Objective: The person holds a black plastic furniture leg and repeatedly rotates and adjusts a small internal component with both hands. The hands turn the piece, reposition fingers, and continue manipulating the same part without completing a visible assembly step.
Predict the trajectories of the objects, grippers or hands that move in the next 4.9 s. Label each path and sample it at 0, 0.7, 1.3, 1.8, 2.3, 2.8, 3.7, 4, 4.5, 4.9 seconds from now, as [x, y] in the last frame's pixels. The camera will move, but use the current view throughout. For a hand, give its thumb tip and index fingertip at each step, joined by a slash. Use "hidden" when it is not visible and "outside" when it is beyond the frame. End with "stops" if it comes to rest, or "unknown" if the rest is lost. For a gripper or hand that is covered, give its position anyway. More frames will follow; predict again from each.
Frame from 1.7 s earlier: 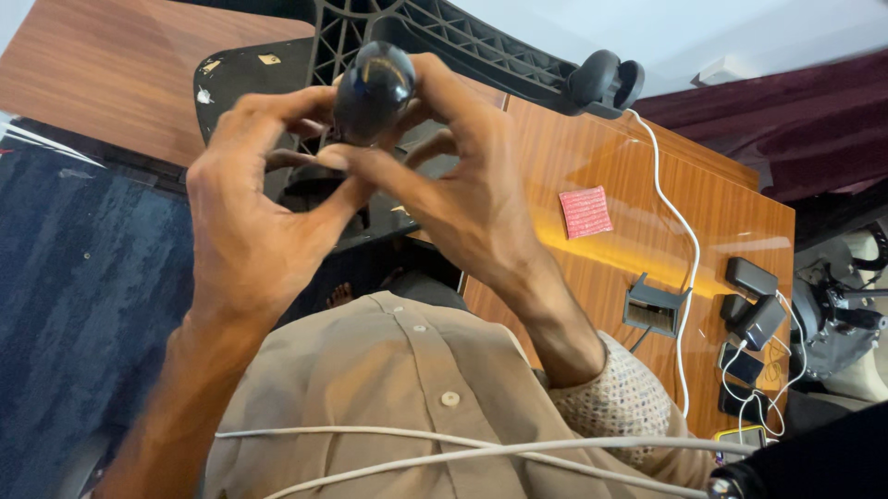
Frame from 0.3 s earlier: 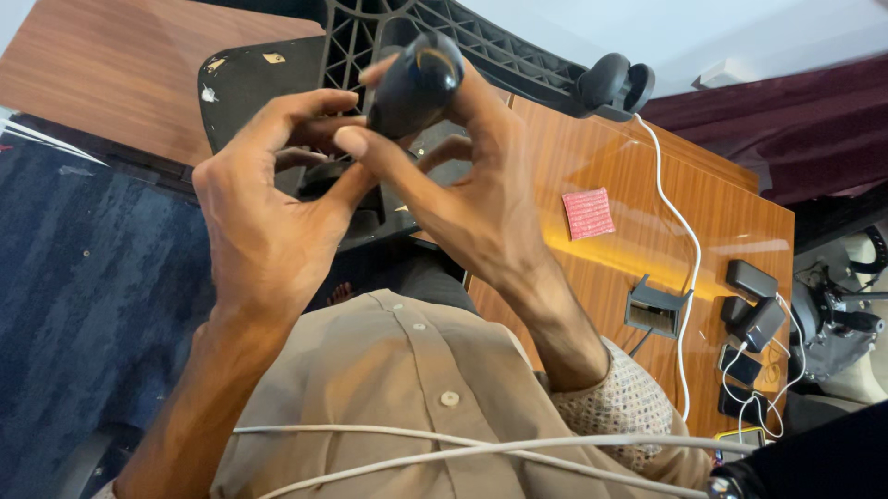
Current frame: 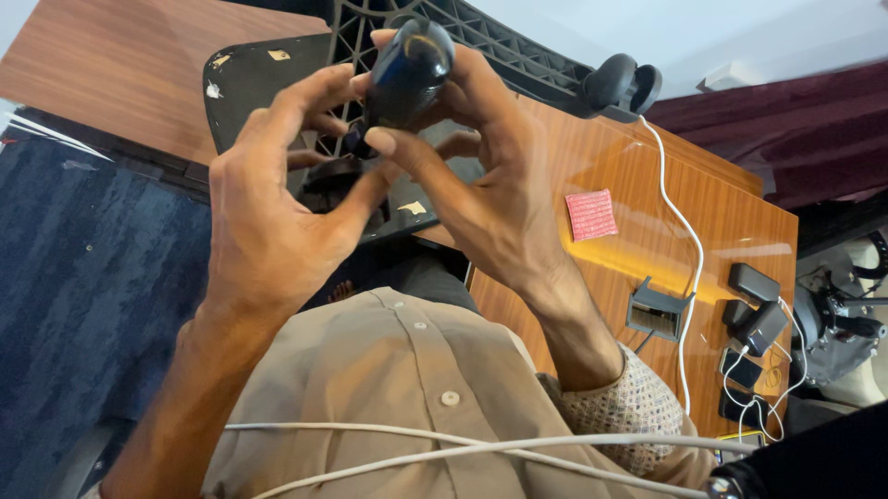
black-handled screwdriver: [407, 76] [394, 84] [380, 96] [347, 92] [370, 75] [363, 70] [375, 48] [389, 104] [389, 100] [372, 70]
left hand: [393, 168]/[349, 71] [405, 138]/[375, 64] [386, 145]/[359, 77] [378, 143]/[353, 69] [385, 145]/[348, 52] [381, 141]/[336, 35] [373, 129]/[357, 85] [389, 142]/[368, 94] [384, 150]/[357, 76] [392, 144]/[346, 39]
right hand: [375, 135]/[400, 37] [360, 137]/[406, 56] [331, 152]/[369, 72] [321, 157]/[351, 67] [329, 136]/[370, 49] [348, 142]/[373, 41] [370, 121]/[396, 14] [321, 141]/[368, 66] [340, 156]/[370, 67] [358, 140]/[384, 38]

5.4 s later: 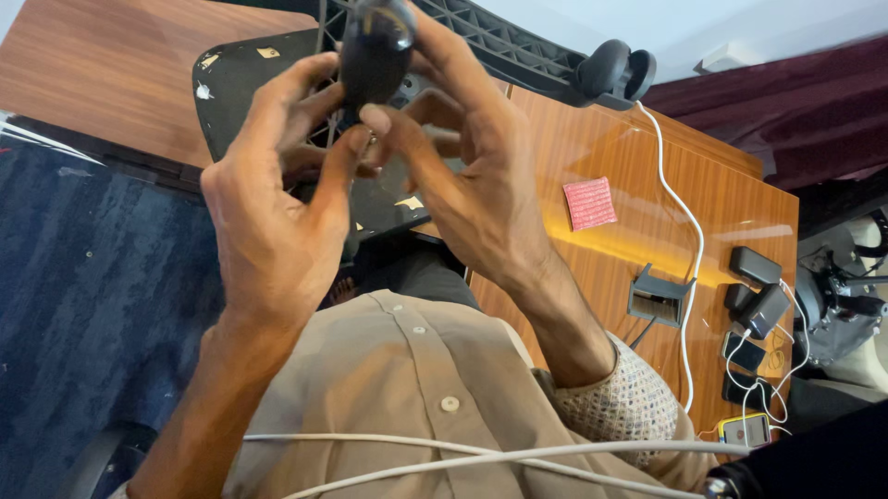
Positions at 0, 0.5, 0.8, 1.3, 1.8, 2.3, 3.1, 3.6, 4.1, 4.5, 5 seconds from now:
black-handled screwdriver: [376, 53] [361, 68] [379, 116] [381, 100] [365, 96] [371, 109] [382, 90] [384, 84] [398, 99] [389, 100] [385, 96]
left hand: [376, 136]/[339, 70] [373, 138]/[334, 44] [377, 157]/[342, 76] [379, 159]/[342, 79] [376, 151]/[340, 79] [381, 160]/[338, 59] [376, 142]/[356, 66] [379, 142]/[356, 69] [380, 142]/[360, 79] [381, 154]/[351, 66] [389, 151]/[345, 49]
right hand: [384, 133]/[409, 30] [347, 151]/[367, 20] [320, 164]/[352, 75] [339, 157]/[373, 77] [355, 160]/[367, 72] [345, 180]/[372, 62] [334, 152]/[377, 64] [347, 152]/[364, 49] [341, 155]/[381, 66] [341, 163]/[376, 85] [338, 151]/[374, 66]

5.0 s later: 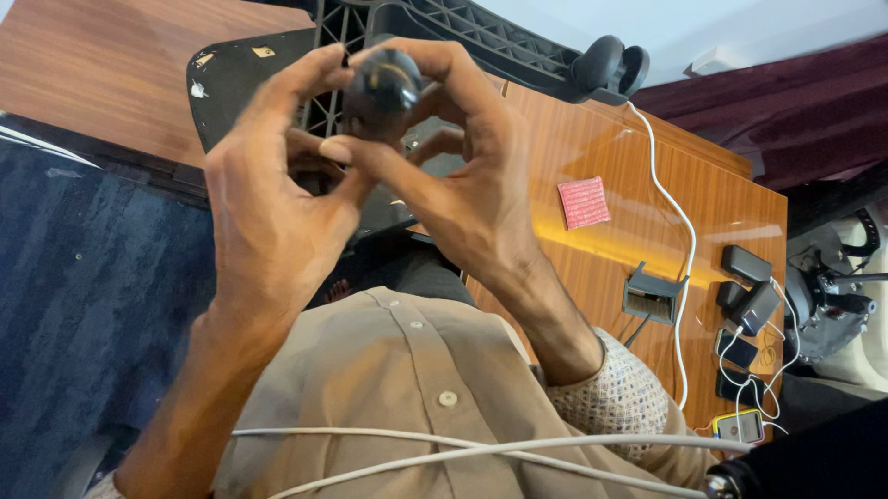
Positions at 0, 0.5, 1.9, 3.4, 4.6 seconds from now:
black-handled screwdriver: [382, 96] [380, 87] [412, 86] [404, 106] [378, 89]
left hand: [385, 152]/[341, 48] [368, 145]/[352, 67] [385, 126]/[372, 71] [380, 139]/[365, 70] [375, 130]/[367, 50]
right hand: [335, 152]/[371, 66] [353, 149]/[373, 48] [351, 132]/[391, 51] [338, 146]/[371, 75] [350, 155]/[375, 55]

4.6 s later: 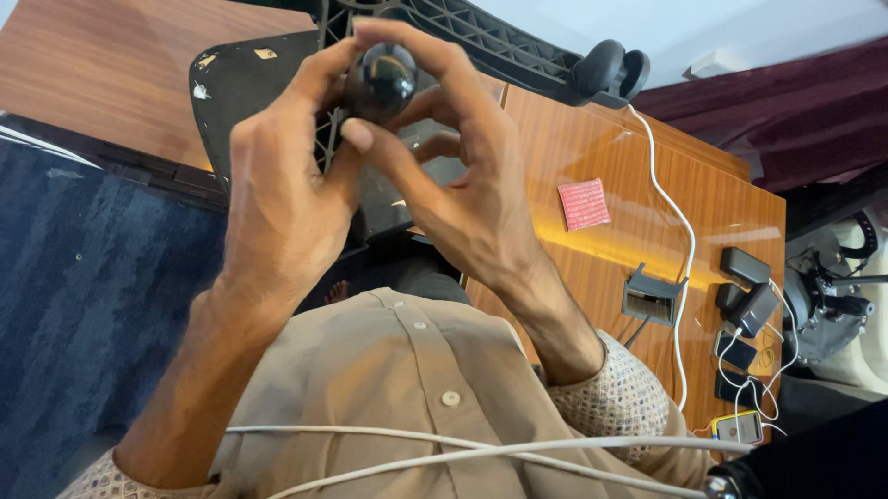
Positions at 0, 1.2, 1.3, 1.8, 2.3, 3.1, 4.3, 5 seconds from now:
black-handled screwdriver: [380, 82] [382, 76] [384, 92] [379, 82] [390, 91] [383, 63] [387, 82] [385, 111]
left hand: [377, 124]/[369, 44] [382, 122]/[350, 74] [383, 118]/[359, 62] [387, 123]/[363, 42] [393, 137]/[362, 43] [381, 121]/[353, 48] [381, 134]/[357, 41] [369, 129]/[354, 72]
right hand: [352, 147]/[377, 48] [351, 139]/[392, 33] [343, 145]/[389, 41] [345, 140]/[379, 46] [353, 150]/[381, 52] [362, 137]/[385, 35] [349, 141]/[378, 51] [327, 155]/[363, 78]

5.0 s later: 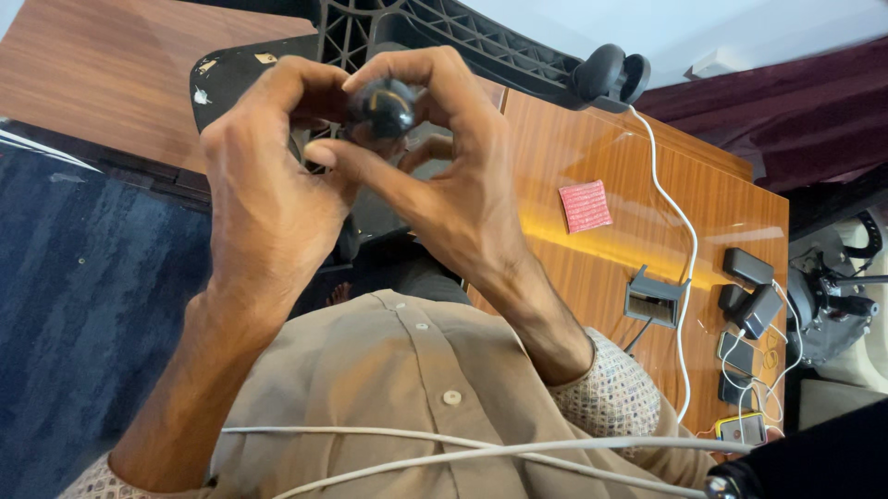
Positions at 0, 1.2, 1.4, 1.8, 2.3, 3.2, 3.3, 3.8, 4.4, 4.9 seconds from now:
black-handled screwdriver: [380, 112] [394, 79] [371, 87] [369, 61] [370, 71] [351, 96] [364, 98] [397, 112] [374, 119] [374, 115]
left hand: [365, 130]/[349, 74] [377, 126]/[368, 48] [377, 134]/[361, 47] [374, 122]/[367, 47] [373, 127]/[362, 68] [367, 131]/[352, 64] [371, 127]/[356, 58] [367, 139]/[352, 71] stops
right hand: [323, 156]/[357, 79] [343, 138]/[370, 48] [348, 143]/[368, 54] [341, 129]/[370, 35] [341, 135]/[365, 44] [326, 150]/[354, 62] [315, 142]/[364, 56] [317, 138]/[363, 69] [356, 158]/[384, 86] [360, 155]/[382, 87]

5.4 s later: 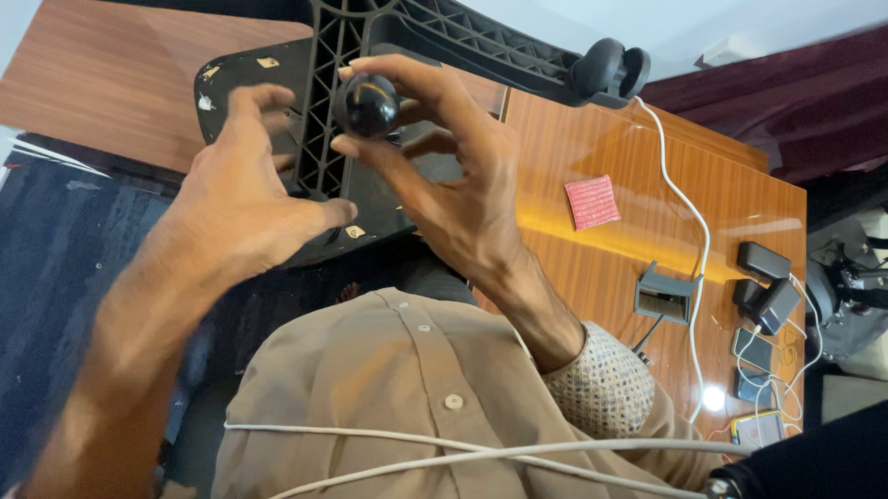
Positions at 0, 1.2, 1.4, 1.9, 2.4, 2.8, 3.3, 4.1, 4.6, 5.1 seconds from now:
black-handled screwdriver: [366, 105] [311, 85] [307, 106] [320, 97] [319, 92] [305, 114] [304, 109] [297, 110] [294, 110] [283, 113]
left hand: [349, 214]/[273, 90] [307, 128]/[307, 66] [303, 138]/[301, 75] [316, 133]/[307, 80] [307, 129]/[298, 69] [297, 134]/[291, 76] [319, 149]/[299, 85] [301, 142]/[297, 95] [300, 140]/[299, 93] [285, 146]/[301, 91]
right hand: [344, 151]/[367, 77] [307, 148]/[330, 61] [299, 159]/[321, 73] [317, 155]/[323, 68] [285, 140]/[318, 54] [286, 160]/[312, 78] [290, 156]/[309, 73] [299, 163]/[317, 83] [287, 163]/[309, 75] [288, 170]/[299, 81]

